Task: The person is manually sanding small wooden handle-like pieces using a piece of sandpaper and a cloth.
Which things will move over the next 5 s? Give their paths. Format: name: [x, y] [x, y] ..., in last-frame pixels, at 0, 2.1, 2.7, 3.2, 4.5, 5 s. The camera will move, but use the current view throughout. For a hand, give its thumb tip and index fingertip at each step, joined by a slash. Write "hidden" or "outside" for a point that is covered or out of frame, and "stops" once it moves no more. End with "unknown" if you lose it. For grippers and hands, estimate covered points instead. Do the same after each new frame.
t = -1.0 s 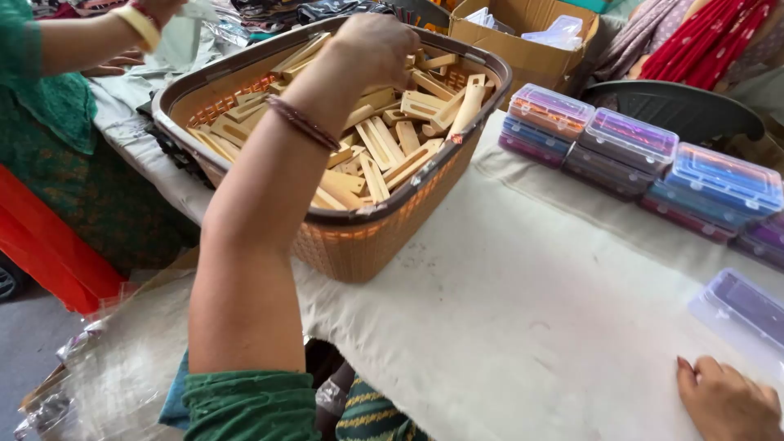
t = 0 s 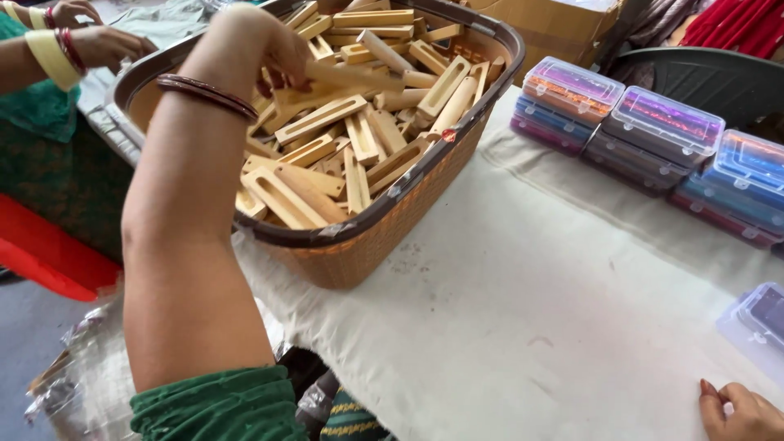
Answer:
slotted wooden handle piece: [349, 77] [648, 327] [648, 327] [648, 327] [648, 327] [619, 316]
slotted wooden handle piece: [321, 119] [321, 119] [331, 137] [701, 231] [618, 334] [612, 345]
pale pink cloth: hidden hidden hidden outside [680, 360] [702, 374]
left hand: [314, 81]/[314, 79] [345, 89]/[320, 56] [350, 117]/[344, 103] [683, 262]/[671, 220] [607, 329]/[613, 326] [607, 330]/[611, 293]
right hand: [706, 383]/[723, 411] [728, 396]/[749, 413] [711, 388]/[732, 403] [703, 379]/[721, 393] [605, 325]/[636, 294] [629, 326]/[658, 300]

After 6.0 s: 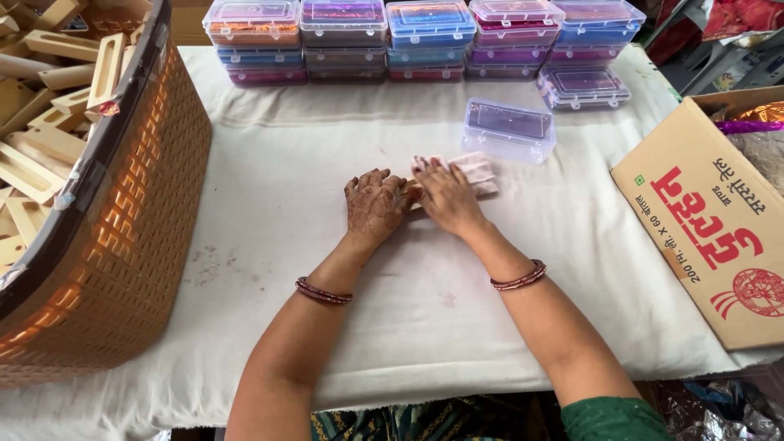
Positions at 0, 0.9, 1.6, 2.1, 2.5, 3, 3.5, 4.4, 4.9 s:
slotted wooden handle piece: [414, 186] [426, 179] [418, 183] [400, 179] [427, 176] [390, 188] [399, 189] [405, 179] [390, 189]
slotted wooden handle piece: [415, 206] [430, 195] [423, 197] [405, 202] [433, 192] [392, 202] [403, 204] [391, 199] [396, 204]
pale pink cloth: [470, 175] [495, 172] [496, 177] [456, 177] [510, 172] [457, 182] [464, 179] [435, 182] [437, 168]
left hand: [413, 197]/[401, 181] [416, 211]/[407, 188] [412, 199]/[407, 191] [419, 202]/[397, 167] [410, 198]/[402, 179] [404, 200]/[393, 189] [402, 203]/[392, 190] [391, 206]/[385, 194] [385, 206]/[380, 177]
right hand: [413, 192]/[412, 163] [441, 157]/[447, 173] [424, 178]/[434, 155] [416, 196]/[409, 172] [450, 156]/[455, 168] [395, 207]/[399, 171] [411, 198]/[409, 166] [409, 203]/[401, 201] [409, 197]/[410, 178]

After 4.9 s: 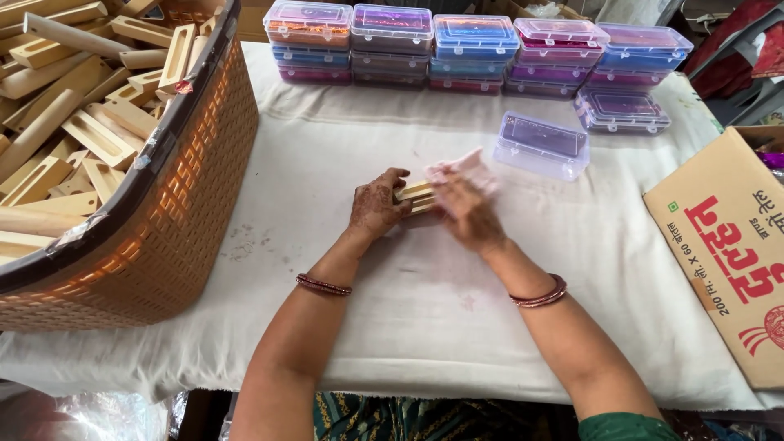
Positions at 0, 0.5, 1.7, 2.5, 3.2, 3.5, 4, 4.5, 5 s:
slotted wooden handle piece: [416, 190] [430, 187] [419, 184] [429, 187] [469, 174] [462, 173] stops
slotted wooden handle piece: [420, 205] [431, 203] [422, 199] [431, 202] hidden hidden hidden [443, 214] hidden
pale pink cloth: [463, 174] [495, 185] [476, 179] [497, 189] [478, 198] stops
crumpled shiny foil wrappers: [773, 163] [773, 163] [773, 163] [773, 163] [773, 163] outside outside outside outside
left hand: [410, 205]/[407, 178] [409, 203]/[411, 186] [422, 213]/[410, 183] [426, 219]/[416, 200] [450, 223]/[450, 187] stops
right hand: [433, 199]/[436, 181] [438, 193]/[454, 169] [424, 203]/[429, 175] [444, 200]/[447, 173] [543, 147]/[554, 136] outside [765, 180]/[757, 183] outside outside

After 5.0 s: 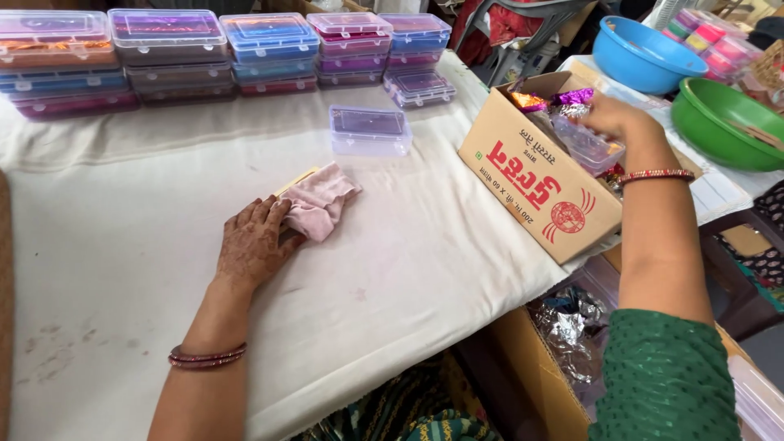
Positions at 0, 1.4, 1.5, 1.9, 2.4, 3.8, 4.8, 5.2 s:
slotted wooden handle piece: [296, 183] [261, 206] [251, 215] [257, 212] [261, 212] hidden [273, 185] [273, 185]
slotted wooden handle piece: hidden [270, 224] [259, 228] [269, 222] [271, 225] [251, 206] [198, 184] [236, 194]
pale pink cloth: [318, 201] [307, 214] [313, 191] [332, 178] [295, 191] [266, 181] [238, 213] [248, 199]
crumpled shiny foil wrappers: [564, 107] [539, 139] [539, 139] [539, 139] [539, 139] hidden hidden hidden
left hand: [303, 240]/[287, 200] [281, 233]/[231, 174] [274, 235]/[217, 173] [276, 233]/[208, 173] [263, 228]/[251, 217] [233, 193]/[252, 205] [185, 186]/[203, 178] [220, 194]/[234, 183]
right hand: [569, 121]/[583, 110] [297, 226]/[273, 199] [271, 236]/[252, 209] [286, 200]/[284, 170] [293, 205]/[274, 175] [257, 179]/[253, 155] [231, 233]/[208, 225] [241, 214]/[243, 208]

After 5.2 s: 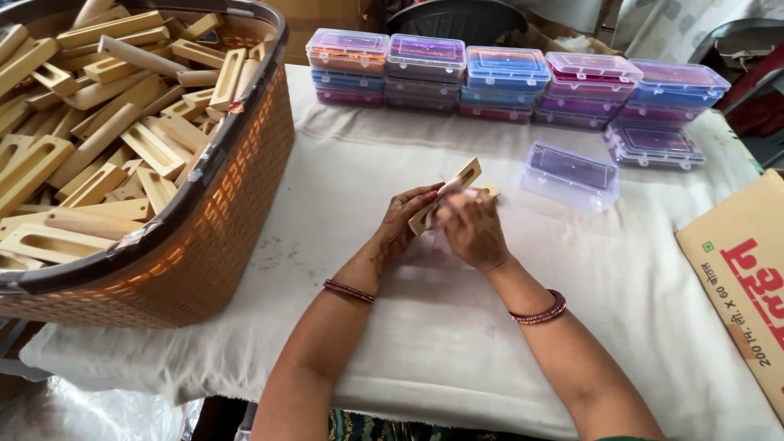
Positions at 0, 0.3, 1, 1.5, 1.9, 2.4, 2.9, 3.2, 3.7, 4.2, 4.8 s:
slotted wooden handle piece: [485, 195] [485, 195] [485, 195] [466, 203] [453, 209] [440, 215] [448, 206] [446, 205] [443, 232] [459, 220] [452, 222]
slotted wooden handle piece: [445, 196] [444, 186] [442, 172] [457, 203] [474, 199] [408, 197] [402, 203] [402, 203] [413, 198] [454, 215] [450, 216]
pale pink cloth: [451, 203] [471, 183] [476, 199] [479, 196] [437, 224] [469, 205] [454, 194] [475, 208] [464, 233] [492, 204] [456, 221]
left hand: [431, 192]/[444, 186] [424, 191]/[437, 184] [433, 191]/[439, 181] [450, 214]/[450, 200] [421, 191]/[444, 201] [414, 209]/[407, 186] [447, 234]/[440, 186] [436, 220]/[432, 206] [416, 212]/[408, 195] [453, 230]/[448, 208] [441, 233]/[441, 171]
right hand: [440, 213]/[444, 210] [460, 202]/[457, 186] [474, 200]/[478, 179] [486, 181]/[489, 167] [424, 233]/[426, 205] [463, 212]/[470, 184] [454, 214]/[447, 204] [480, 201]/[474, 189] [458, 220]/[447, 211] [503, 197]/[495, 182] [460, 213]/[451, 188]

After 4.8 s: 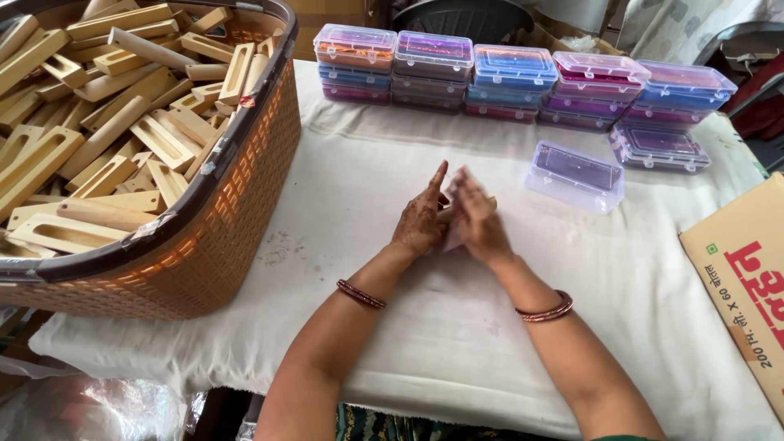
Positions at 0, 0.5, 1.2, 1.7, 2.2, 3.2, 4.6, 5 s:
slotted wooden handle piece: [454, 213] [449, 215] [442, 221] [459, 221] [451, 220] [483, 229] hidden [439, 217]
slotted wooden handle piece: [453, 207] [448, 207] [442, 215] [459, 215] [451, 215] [480, 219] [440, 209] [441, 211]
pale pink cloth: [458, 213] [477, 197] [456, 202] [491, 206] [475, 216] [534, 184] [466, 213] [460, 192]
left hand: [443, 225]/[445, 163] [442, 223]/[439, 206] [435, 228]/[431, 214] [440, 233]/[441, 210] [435, 233]/[438, 209] [477, 217]/[480, 200] [436, 226]/[435, 204] [437, 226]/[432, 209]
right hand: [463, 205]/[454, 180] [470, 192]/[472, 174] [448, 204]/[448, 185] [488, 189]/[493, 183] [466, 209]/[467, 190] [491, 194]/[483, 173] [449, 212]/[445, 188] [444, 207]/[441, 186]

